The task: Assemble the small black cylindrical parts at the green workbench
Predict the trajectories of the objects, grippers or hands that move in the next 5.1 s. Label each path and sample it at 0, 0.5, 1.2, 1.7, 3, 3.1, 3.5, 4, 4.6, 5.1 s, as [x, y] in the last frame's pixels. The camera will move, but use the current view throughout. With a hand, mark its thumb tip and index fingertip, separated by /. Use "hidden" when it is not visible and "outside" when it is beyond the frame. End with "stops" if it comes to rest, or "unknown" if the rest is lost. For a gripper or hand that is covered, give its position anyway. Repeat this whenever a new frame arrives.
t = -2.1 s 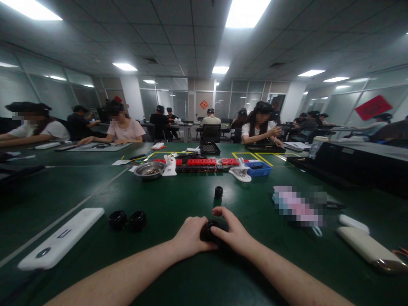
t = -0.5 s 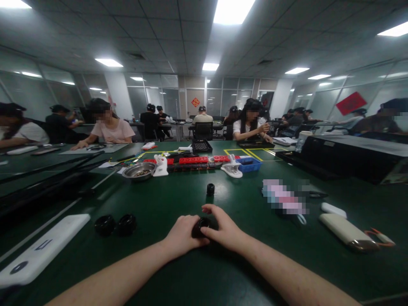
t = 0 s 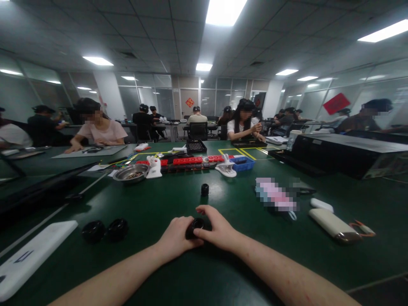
right hand: [197, 232]/[196, 210] [198, 231]/[196, 209] [198, 232]/[195, 221] [198, 231]/[197, 220] [204, 230]/[192, 213] [201, 229]/[195, 208] [201, 232]/[191, 222] [198, 228]/[195, 221] [197, 232]/[192, 222] [202, 229]/[192, 219]

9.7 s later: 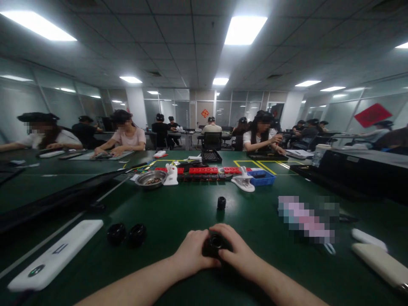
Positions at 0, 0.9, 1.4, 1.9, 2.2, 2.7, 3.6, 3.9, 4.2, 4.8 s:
right hand: [221, 252]/[210, 233] [218, 241]/[217, 220] outside/[144, 286] [222, 247]/[217, 231] [211, 256]/[213, 242] [208, 257]/[215, 237] [213, 251]/[217, 235] [217, 249]/[215, 226] [217, 249]/[211, 236] [216, 249]/[214, 229]

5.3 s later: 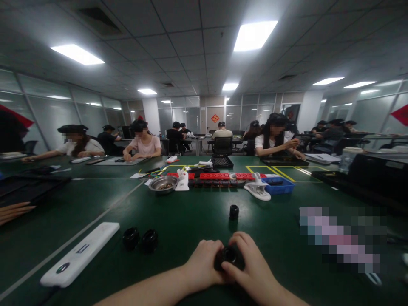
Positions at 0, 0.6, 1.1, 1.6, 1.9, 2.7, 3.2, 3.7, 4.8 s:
right hand: [228, 262]/[229, 247] [234, 269]/[222, 249] [232, 273]/[222, 241] [233, 271]/[225, 240] [227, 265]/[231, 252] [228, 266]/[231, 244] [230, 265]/[226, 251] [231, 264]/[223, 245] [231, 266]/[227, 249]

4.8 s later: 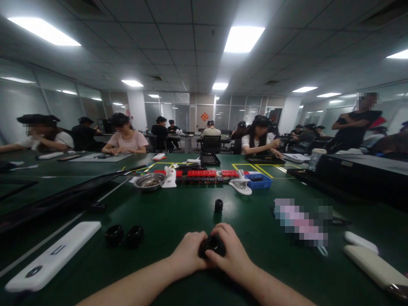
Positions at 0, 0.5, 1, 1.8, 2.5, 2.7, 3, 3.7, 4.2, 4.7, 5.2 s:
black cylindrical lens-like assembly: [211, 247] [210, 248] [211, 247] [210, 247] [164, 269] [110, 284] [89, 264] [92, 262] stops
small black cylindrical part: [218, 206] [218, 206] [218, 206] [218, 206] [218, 206] [218, 206] [218, 206] [219, 208] [225, 243] [223, 246] [221, 249]
left hand: [215, 263]/[207, 249] [214, 262]/[209, 248] [214, 262]/[211, 245] [215, 260]/[211, 247] [172, 282]/[161, 274] [121, 290]/[102, 295] [104, 266]/[81, 278] [198, 273]/[196, 260] [228, 257]/[222, 244] [224, 262]/[218, 246] [223, 263]/[218, 246]
right hand: [213, 252]/[211, 238] [218, 253]/[208, 237] [216, 252]/[207, 232] [213, 252]/[209, 236] [217, 237]/[215, 222] [216, 238]/[215, 222] [220, 231]/[220, 217] [213, 213]/[214, 206] [223, 245]/[223, 230] [222, 246]/[223, 238] [226, 259]/[216, 239]

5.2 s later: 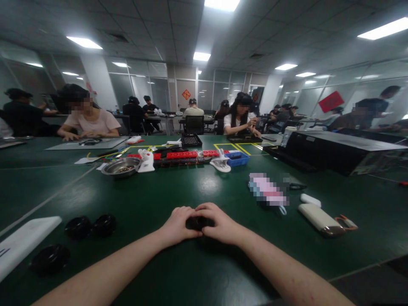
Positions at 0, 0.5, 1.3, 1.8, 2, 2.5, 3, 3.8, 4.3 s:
right hand: [203, 231]/[193, 216] [202, 231]/[195, 207] [201, 232]/[195, 207] [197, 226]/[200, 205] [200, 229]/[191, 217] [199, 229]/[193, 208] [199, 224]/[200, 201] [202, 222]/[200, 201] [198, 229]/[197, 205]

